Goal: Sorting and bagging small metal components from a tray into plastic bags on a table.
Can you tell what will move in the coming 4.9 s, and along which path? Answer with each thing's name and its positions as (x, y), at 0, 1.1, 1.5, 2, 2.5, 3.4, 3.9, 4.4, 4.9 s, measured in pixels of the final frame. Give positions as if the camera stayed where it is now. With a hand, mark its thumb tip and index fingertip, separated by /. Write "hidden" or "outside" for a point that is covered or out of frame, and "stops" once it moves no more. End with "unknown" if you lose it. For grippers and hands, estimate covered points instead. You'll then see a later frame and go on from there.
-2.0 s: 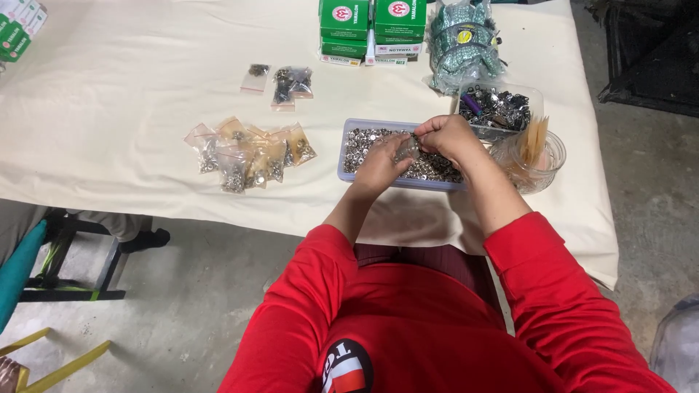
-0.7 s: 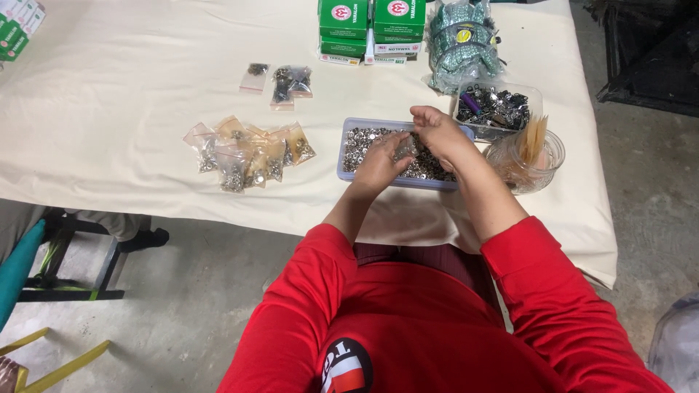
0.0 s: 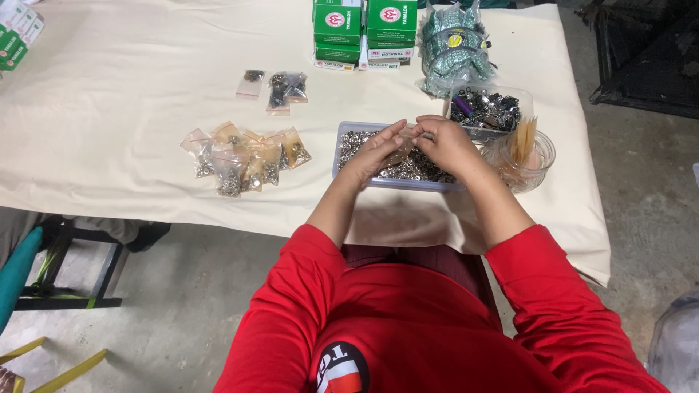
small zip bag of metal snaps: (402, 145) (389, 153) (233, 166) (205, 174) (194, 167) stops
small clear zip bag: hidden hidden hidden hidden hidden (416, 191) (417, 188) (418, 198) (406, 231)
left hand: (402, 142)/(405, 123) (390, 146)/(395, 143) (231, 155)/(235, 144) (189, 170)/(198, 159) (185, 154)/(150, 155) (406, 168)/(432, 181) (412, 186)/(417, 178) (417, 204)/(426, 197) (411, 245)/(420, 230)
right hand: (418, 141)/(414, 137) (409, 145)/(407, 122) (448, 193)/(439, 179) (526, 192)/(518, 179) (527, 156)/(531, 153) (429, 205)/(427, 194) (431, 184)/(427, 174) (417, 209)/(411, 204) (417, 222)/(427, 260)

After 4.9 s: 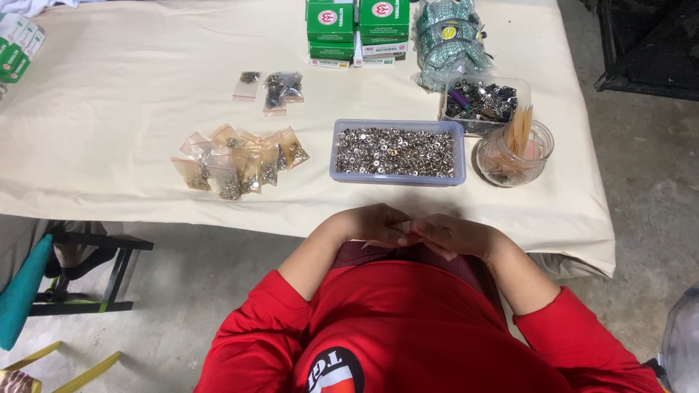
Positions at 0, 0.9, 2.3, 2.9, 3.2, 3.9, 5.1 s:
small clear zip bag: (402, 228) (357, 133) (370, 139) (378, 139) (385, 142) (384, 125) (394, 146)
left hand: (408, 243)/(417, 227) (368, 136)/(356, 115) (385, 144)/(372, 119) (388, 147)/(380, 121) (393, 154)/(388, 128) (394, 136)/(387, 108) (397, 160)/(397, 134)
right hand: (412, 219)/(424, 257) (406, 149)/(389, 149) (414, 173)/(412, 164) (418, 150)/(421, 142) (426, 137)/(423, 133) (426, 140)/(420, 129) (411, 137)/(407, 128)

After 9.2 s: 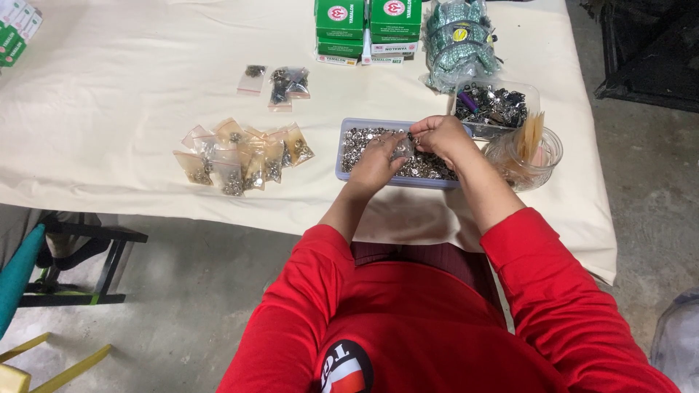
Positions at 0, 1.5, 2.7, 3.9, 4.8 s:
left hand: (403, 162)/(406, 136) (403, 161)/(403, 136) (403, 162)/(403, 136) (409, 153)/(410, 131) (410, 158)/(413, 148)
right hand: (419, 140)/(412, 129) (431, 160)/(422, 156) (418, 137)/(415, 130) (416, 141)/(410, 138) (406, 144)/(405, 142)

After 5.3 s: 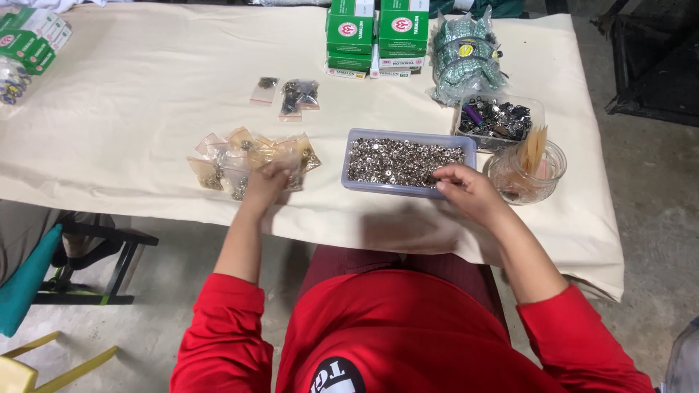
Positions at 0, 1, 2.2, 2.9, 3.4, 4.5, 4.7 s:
small clear zip bag: hidden hidden (426, 184) (433, 193) (410, 183) (420, 190) (421, 183)
empty clear zip bag: hidden hidden (431, 184) (447, 188) (584, 142) (544, 135) (544, 135)
left hand: (290, 175)/(292, 171) (272, 171)/(262, 143) (420, 162)/(452, 182) (431, 178)/(444, 183) (407, 172)/(422, 173) (423, 188)/(433, 184) (415, 186)/(424, 176)
right hand: (437, 185)/(434, 170) (539, 163)/(544, 153) (415, 224)/(424, 219) (455, 190)/(457, 180) (605, 150)/(602, 147) (425, 180)/(428, 182) (434, 180)/(430, 171)

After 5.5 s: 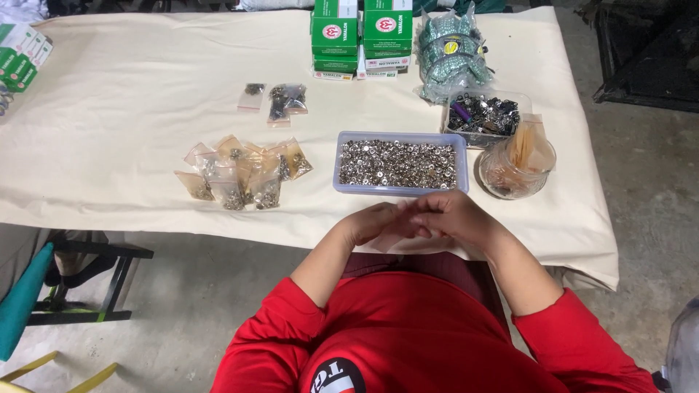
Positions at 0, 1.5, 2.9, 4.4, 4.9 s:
small clear zip bag: (402, 218) (360, 143) (391, 156) stops
left hand: (411, 200)/(431, 217) (377, 151)/(363, 125) (396, 171)/(390, 142) stops
right hand: (415, 219)/(410, 216) (396, 176)/(399, 172) (407, 151)/(404, 140) stops

